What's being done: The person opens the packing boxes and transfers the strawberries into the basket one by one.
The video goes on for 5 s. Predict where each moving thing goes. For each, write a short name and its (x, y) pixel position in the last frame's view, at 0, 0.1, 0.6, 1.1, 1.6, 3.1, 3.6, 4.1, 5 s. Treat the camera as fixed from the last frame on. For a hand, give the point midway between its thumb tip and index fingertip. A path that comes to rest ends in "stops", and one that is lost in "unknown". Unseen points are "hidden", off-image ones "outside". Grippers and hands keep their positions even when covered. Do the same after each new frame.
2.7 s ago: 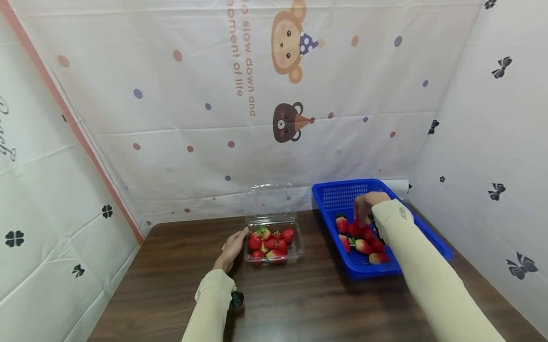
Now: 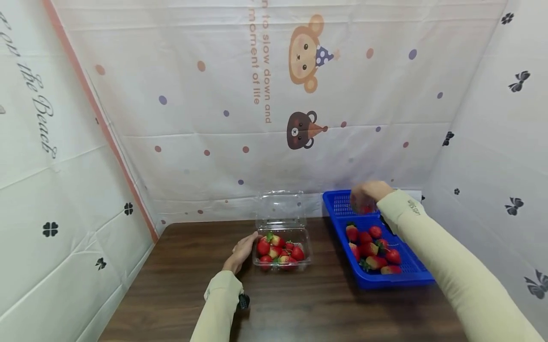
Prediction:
red strawberry: (366, 208) (373, 212) (373, 234) (368, 242) hidden hidden hidden hidden hidden
pale-topped strawberry: (277, 241) (277, 241) (277, 241) (277, 241) (277, 241) (276, 242) (296, 216) (323, 220) (370, 229)
right hand: (361, 215) (366, 220) (369, 241) (363, 245) (320, 217) (278, 248) (297, 221) unknown

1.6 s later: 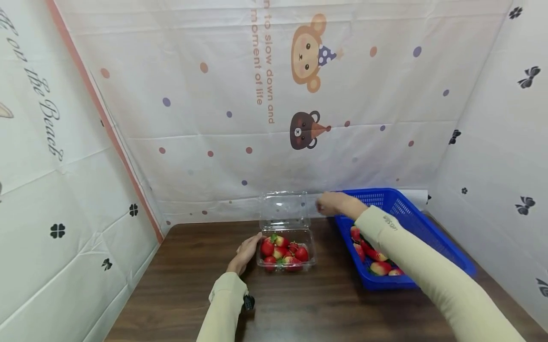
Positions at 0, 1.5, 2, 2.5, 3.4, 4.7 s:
pale-topped strawberry: (280, 241) (280, 242) (299, 216) (326, 221) (375, 229) (375, 229)
right hand: (324, 217) (282, 249) (300, 222) unknown

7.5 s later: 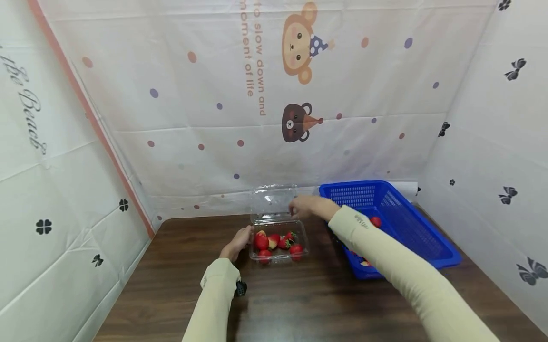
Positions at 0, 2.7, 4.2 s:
pale-topped strawberry: (291, 237) (291, 237) (359, 213)
right hand: (301, 220) (330, 204) (354, 204)

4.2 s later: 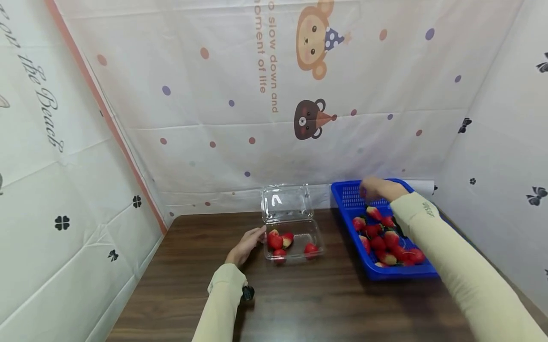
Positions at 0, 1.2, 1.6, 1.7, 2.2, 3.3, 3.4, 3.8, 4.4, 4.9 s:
red strawberry: (311, 250) (311, 250) (311, 250) (306, 252) (306, 250) (406, 226) (406, 229) (405, 239) stops
right hand: (369, 203) (345, 206) (308, 253) (309, 257) (310, 255) (401, 221) unknown

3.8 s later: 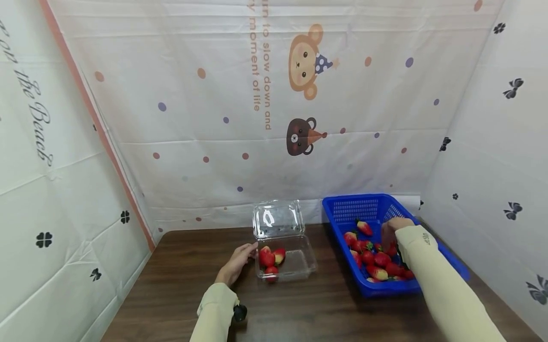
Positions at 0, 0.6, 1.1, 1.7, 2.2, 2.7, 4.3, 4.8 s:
pale-topped strawberry: (279, 256) (279, 256) (279, 256) (279, 259) (285, 263) (308, 221) (380, 248) (380, 248)
right hand: (391, 250) (373, 231) (293, 241) (282, 268) (291, 270) (309, 228) unknown

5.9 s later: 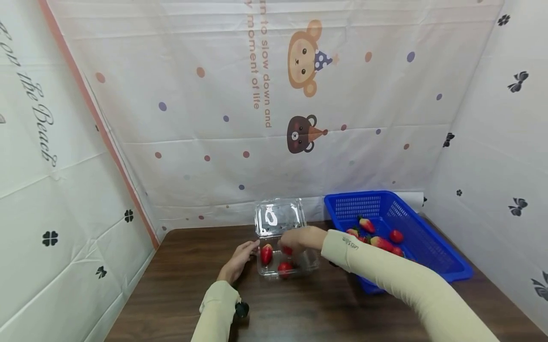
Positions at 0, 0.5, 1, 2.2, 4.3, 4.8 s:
red strawberry: (287, 250) (349, 197) (381, 213) hidden hidden hidden
right hand: (294, 256) (352, 207) (383, 223) unknown

